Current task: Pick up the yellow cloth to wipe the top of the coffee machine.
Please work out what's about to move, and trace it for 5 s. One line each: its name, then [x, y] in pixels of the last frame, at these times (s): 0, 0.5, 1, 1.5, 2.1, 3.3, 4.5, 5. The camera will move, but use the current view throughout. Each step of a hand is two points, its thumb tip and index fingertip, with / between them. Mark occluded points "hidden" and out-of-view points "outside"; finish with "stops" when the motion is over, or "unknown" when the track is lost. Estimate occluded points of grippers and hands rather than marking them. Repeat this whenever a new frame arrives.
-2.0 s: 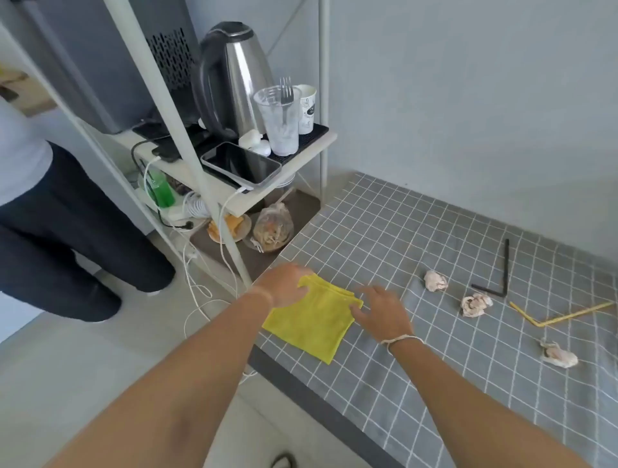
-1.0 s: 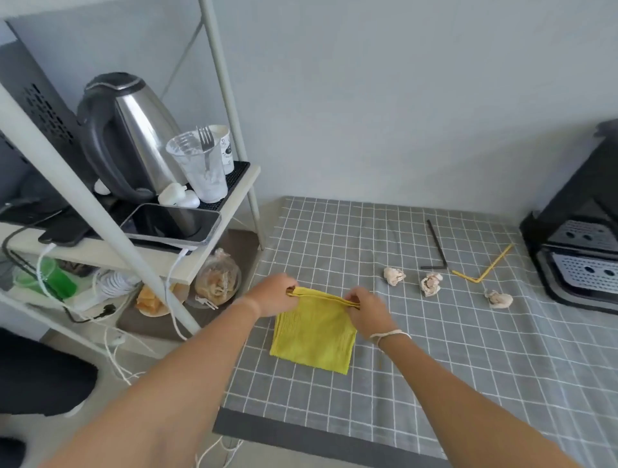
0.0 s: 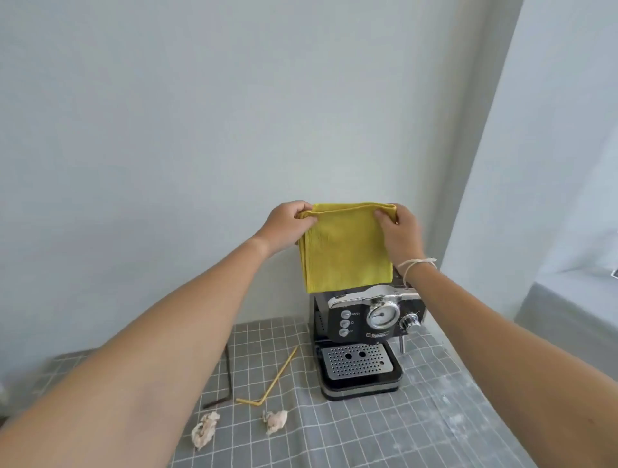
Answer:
yellow cloth: [346, 247] [360, 265] [349, 262] [352, 264] [346, 243] [356, 268] [339, 243] [343, 244]
left hand: [315, 216]/[320, 218] [327, 229]/[329, 226] [323, 237]/[323, 237] [316, 241]/[322, 255] stops
right hand: [378, 210]/[383, 223] [379, 224]/[382, 214] [339, 251]/[343, 236] [344, 251]/[338, 244] [354, 234]/[344, 230] [352, 258]/[340, 248] [340, 243]/[336, 244] [350, 244]/[339, 244]

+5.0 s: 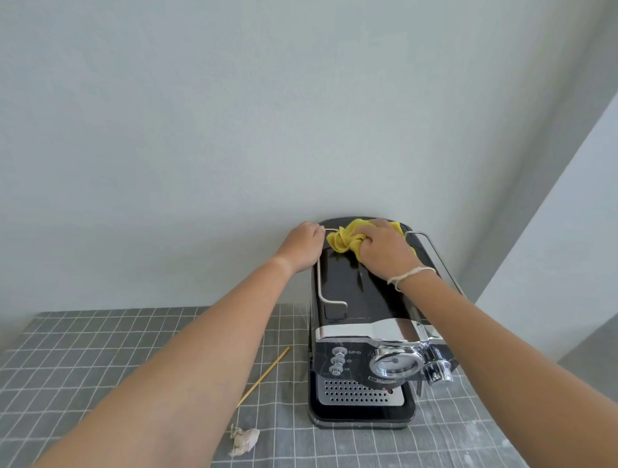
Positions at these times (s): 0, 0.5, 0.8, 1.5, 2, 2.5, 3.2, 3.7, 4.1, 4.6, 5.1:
yellow cloth: [353, 237] [369, 231] [347, 221] [347, 236] [349, 226] [346, 228] [349, 238] [357, 245] [365, 249] [365, 259] [376, 279]
left hand: [318, 227]/[319, 246] [323, 231]/[330, 240] [326, 232]/[331, 227] [324, 232]/[328, 228] [322, 231]/[326, 227] [321, 232]/[325, 226] [320, 232]/[325, 225] [321, 232]/[327, 227] stops
right hand: [364, 238]/[349, 235] [388, 230]/[365, 221] [344, 225]/[338, 225] [356, 236]/[343, 244] [356, 227]/[340, 229] [360, 225]/[338, 236] [363, 233]/[343, 242] [347, 250]/[328, 238] [353, 254]/[334, 243] [377, 259]/[353, 259] [392, 279]/[367, 279]

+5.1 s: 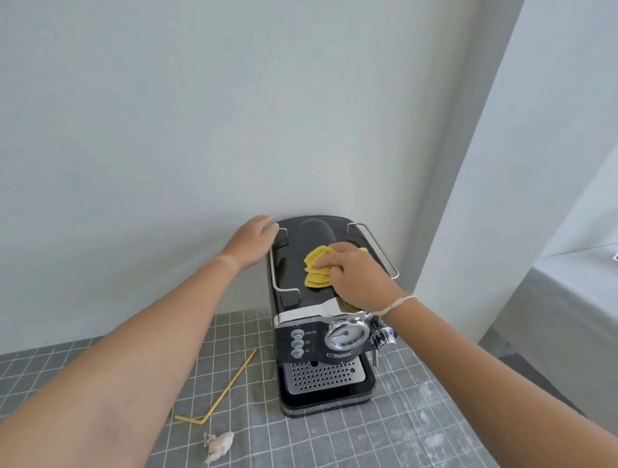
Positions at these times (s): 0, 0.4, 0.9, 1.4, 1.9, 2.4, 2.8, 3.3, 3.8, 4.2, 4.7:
yellow cloth: [323, 266] [331, 256] [348, 247] [342, 286] [346, 301] [402, 317] [392, 290] [401, 282] [364, 293] [363, 265] [353, 233]
left hand: [275, 227]/[278, 231] [306, 222]/[311, 220] [302, 223]/[311, 226] [300, 223]/[310, 228] [301, 233]/[310, 235] [324, 235]/[320, 250] [335, 231]/[327, 223] [328, 236]/[326, 221] [329, 239]/[326, 222] [328, 240]/[326, 222] [329, 237]/[320, 217]
right hand: [335, 263]/[315, 268] [332, 259]/[327, 250] [332, 248]/[343, 242] [343, 295]/[336, 273] [354, 313]/[337, 294] [404, 306]/[395, 285] [397, 261]/[376, 256] [400, 260]/[379, 247] [367, 273]/[346, 278] [364, 245]/[344, 247] [344, 213]/[336, 211]

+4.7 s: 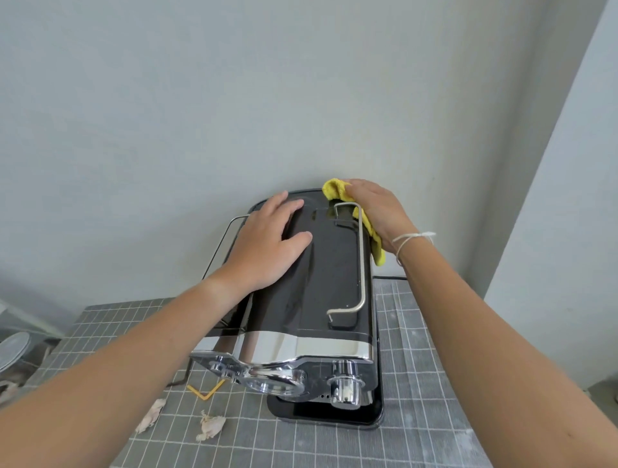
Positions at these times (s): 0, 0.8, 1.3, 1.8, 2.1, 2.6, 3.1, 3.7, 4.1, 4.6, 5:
yellow cloth: [359, 214] [369, 236] [358, 257] [352, 281] [363, 319] [335, 364] [267, 348] [295, 276] [296, 219] [289, 234] [292, 294]
left hand: [305, 227]/[302, 195] [307, 219]/[302, 189] [303, 219]/[300, 191] [301, 219]/[299, 193] [303, 219]/[300, 193] [289, 224]/[297, 202] [228, 259]/[241, 232] [229, 255]/[236, 222] [234, 230]/[241, 208] [231, 230]/[237, 209] [224, 247]/[236, 227]
right hand: [344, 187]/[334, 184] [349, 206]/[344, 201] [353, 250]/[335, 241] [351, 272]/[328, 272] [363, 320]/[341, 323] [334, 374]/[310, 396] [230, 352]/[241, 320] [254, 268]/[273, 249] [281, 208]/[284, 203] [271, 227]/[280, 221] [245, 286]/[250, 276]

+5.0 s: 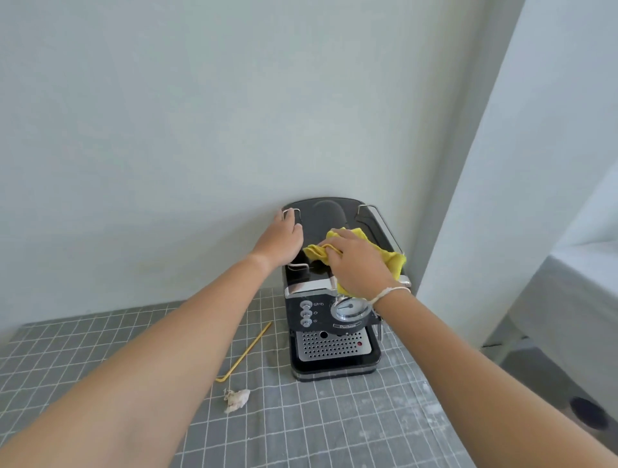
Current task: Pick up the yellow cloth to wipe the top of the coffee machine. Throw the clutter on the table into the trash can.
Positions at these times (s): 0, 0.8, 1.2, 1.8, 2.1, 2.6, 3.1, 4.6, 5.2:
yellow cloth: [348, 253] [366, 349] [354, 403] [356, 416] stops
crumpled paper ball: hidden hidden hidden hidden [162, 405] [162, 405] [162, 405] [165, 392] [429, 439]
black bent straw: [194, 355] [194, 355] [194, 355] [194, 355] [194, 355] [194, 355] [194, 355] [178, 363] [456, 408]
yellow bent straw: [245, 353] [245, 353] [245, 353] [245, 353] [245, 353] [245, 353] [232, 353] [251, 388] [580, 448]
left hand: [294, 225]/[289, 215] [353, 245]/[347, 229] [349, 247]/[347, 230] [343, 255]/[341, 240] [260, 258]/[264, 236] [141, 367]/[155, 345] [129, 398]/[150, 381] [167, 402]/[165, 400] [436, 447]/[433, 461]
right hand: [328, 242]/[320, 241] [369, 343]/[358, 334] [341, 401]/[332, 394] [308, 403]/[301, 387] [260, 407]/[254, 393] [215, 414]/[213, 396] [231, 380]/[222, 370] [239, 416]/[230, 415] [549, 456]/[540, 452]

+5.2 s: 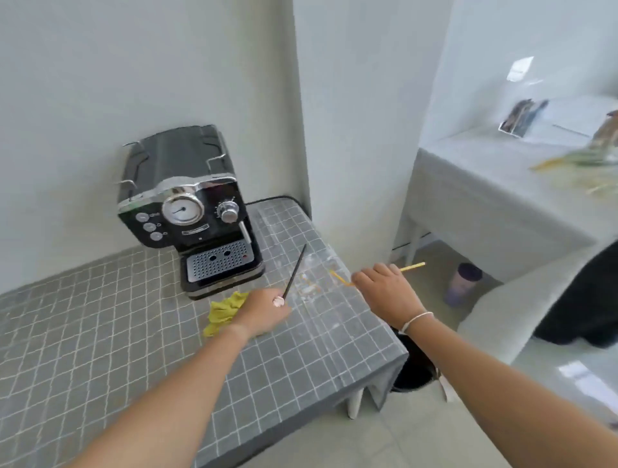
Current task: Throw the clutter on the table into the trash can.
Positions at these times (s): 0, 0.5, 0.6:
crumpled paper ball: [278, 301] [411, 260] [417, 261]
black bent straw: [295, 273] [418, 235] [419, 237]
yellow bent straw: [381, 274] [480, 290] [480, 295]
left hand: [286, 306]/[276, 313] [416, 264]/[408, 265] [422, 265]/[414, 266]
right hand: [364, 287]/[361, 287] [466, 290]/[462, 298] [464, 291]/[458, 297]

